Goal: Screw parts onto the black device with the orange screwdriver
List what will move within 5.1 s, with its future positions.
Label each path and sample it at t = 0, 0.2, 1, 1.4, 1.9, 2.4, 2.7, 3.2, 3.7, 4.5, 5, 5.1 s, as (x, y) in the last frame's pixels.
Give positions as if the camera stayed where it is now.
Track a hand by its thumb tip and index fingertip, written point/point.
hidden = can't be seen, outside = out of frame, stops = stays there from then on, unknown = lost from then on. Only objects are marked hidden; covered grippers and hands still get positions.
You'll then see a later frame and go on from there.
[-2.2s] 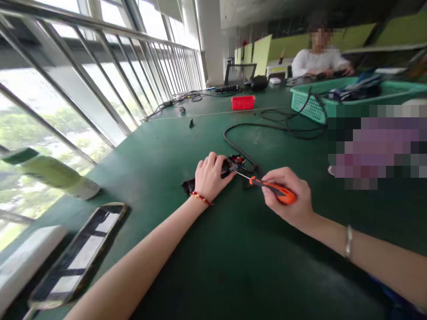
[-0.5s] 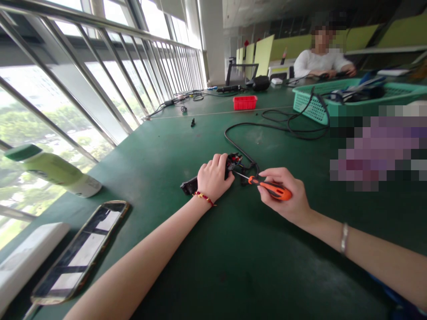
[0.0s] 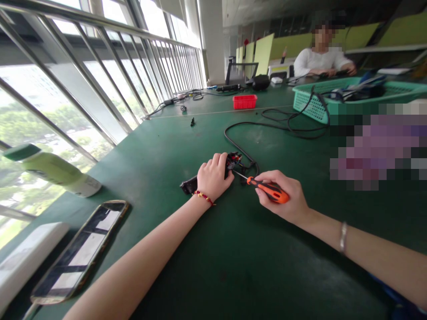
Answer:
right hand: (259, 191)/(258, 184) (259, 191)/(258, 184) (258, 192)/(256, 186) (257, 193)/(256, 189) (256, 195)/(255, 191) (255, 195)/(254, 191) (257, 192)/(257, 181) (259, 187)/(264, 173) (259, 189)/(262, 175) (260, 189)/(263, 171) (260, 189)/(261, 175) (257, 191)/(257, 181)

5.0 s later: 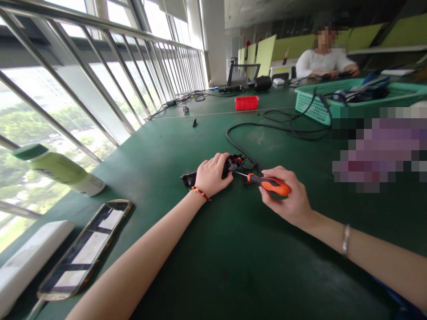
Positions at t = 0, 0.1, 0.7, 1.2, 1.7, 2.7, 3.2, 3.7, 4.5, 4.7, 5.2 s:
orange and black screwdriver: (265, 182) (266, 187) (266, 187) (267, 189) (266, 193) (253, 207) (252, 207) (251, 207) (251, 192) (260, 177) (263, 172)
black corded device: (221, 171) (221, 171) (220, 171) (221, 171) (221, 170) (193, 166) (151, 163) (150, 159) (147, 150) (198, 161) (226, 171)
left hand: (230, 172)/(230, 156) (231, 171)/(230, 156) (231, 172)/(230, 156) (230, 172)/(230, 157) (230, 172)/(230, 156) (204, 165)/(197, 164) (161, 161)/(155, 163) unknown
right hand: (262, 189)/(264, 175) (259, 192)/(259, 181) (259, 191)/(259, 182) (259, 192)/(259, 189) (257, 196)/(256, 196) (250, 216)/(243, 210) (249, 216)/(242, 210) (249, 216)/(242, 210) (249, 199)/(240, 193) (256, 186)/(247, 175) (260, 181)/(253, 169)

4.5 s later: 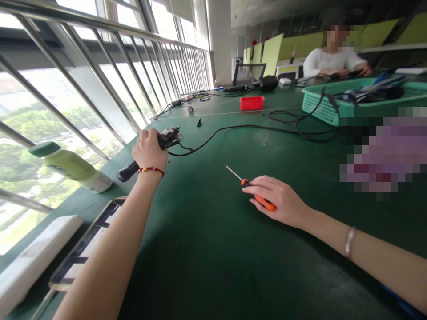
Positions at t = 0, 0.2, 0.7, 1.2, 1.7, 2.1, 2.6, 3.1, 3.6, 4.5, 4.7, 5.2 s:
orange and black screwdriver: (256, 193) (265, 179) (268, 173) (266, 173) (260, 176) stops
black corded device: (153, 149) (203, 161) (231, 172) (227, 165) stops
small black screw: hidden hidden (165, 164) (165, 164) (164, 172) (162, 179) hidden hidden hidden (227, 192) stops
small black screw: (169, 162) (169, 162) (169, 162) hidden hidden hidden hidden hidden hidden hidden hidden (229, 170)
left hand: (165, 146)/(164, 138) (207, 161)/(209, 153) (241, 177)/(243, 162) (186, 158)/(192, 149) (168, 166)/(172, 164) (178, 171)/(180, 171) (185, 173)/(180, 166) (239, 202)/(236, 183) (239, 191)/(239, 178) (219, 182)/(228, 181) (222, 181)/(225, 181) (223, 175)/(229, 171)
right hand: (254, 201)/(244, 194) (261, 188)/(252, 176) (265, 182)/(258, 170) (262, 184)/(257, 170) (259, 189)/(251, 173) (258, 189)/(250, 174) (258, 189)/(250, 175) (259, 188)/(250, 174) (260, 187)/(251, 172) (261, 190)/(252, 176) stops

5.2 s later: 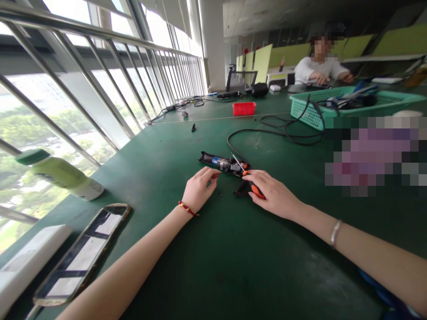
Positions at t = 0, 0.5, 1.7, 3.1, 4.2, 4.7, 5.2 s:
small black screw: (220, 174) (233, 162) hidden hidden hidden hidden hidden
left hand: (215, 179)/(221, 176) (228, 166)/(234, 164) (232, 166)/(237, 166) unknown

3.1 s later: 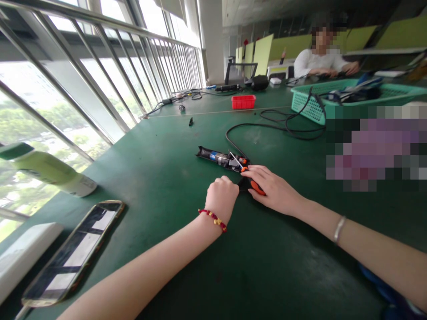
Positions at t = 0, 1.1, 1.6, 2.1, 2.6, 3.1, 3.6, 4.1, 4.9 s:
orange and black screwdriver: (250, 178) (250, 178) (250, 178) (249, 176) (249, 177) (254, 169) (259, 176) (257, 177) (262, 185)
right hand: (250, 190)/(241, 176) (250, 190)/(241, 176) (250, 189)/(241, 176) (249, 188)/(241, 175) (251, 190)/(240, 172) (252, 187)/(247, 161) (276, 176)/(254, 175) (272, 177)/(252, 176) (255, 189)/(258, 182)

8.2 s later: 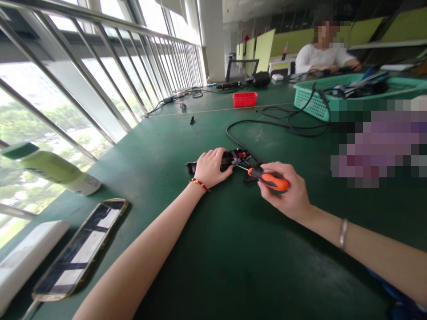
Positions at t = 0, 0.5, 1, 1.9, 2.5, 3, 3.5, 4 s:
left hand: (232, 166)/(226, 154) (227, 167)/(226, 154) (223, 166)/(228, 154) stops

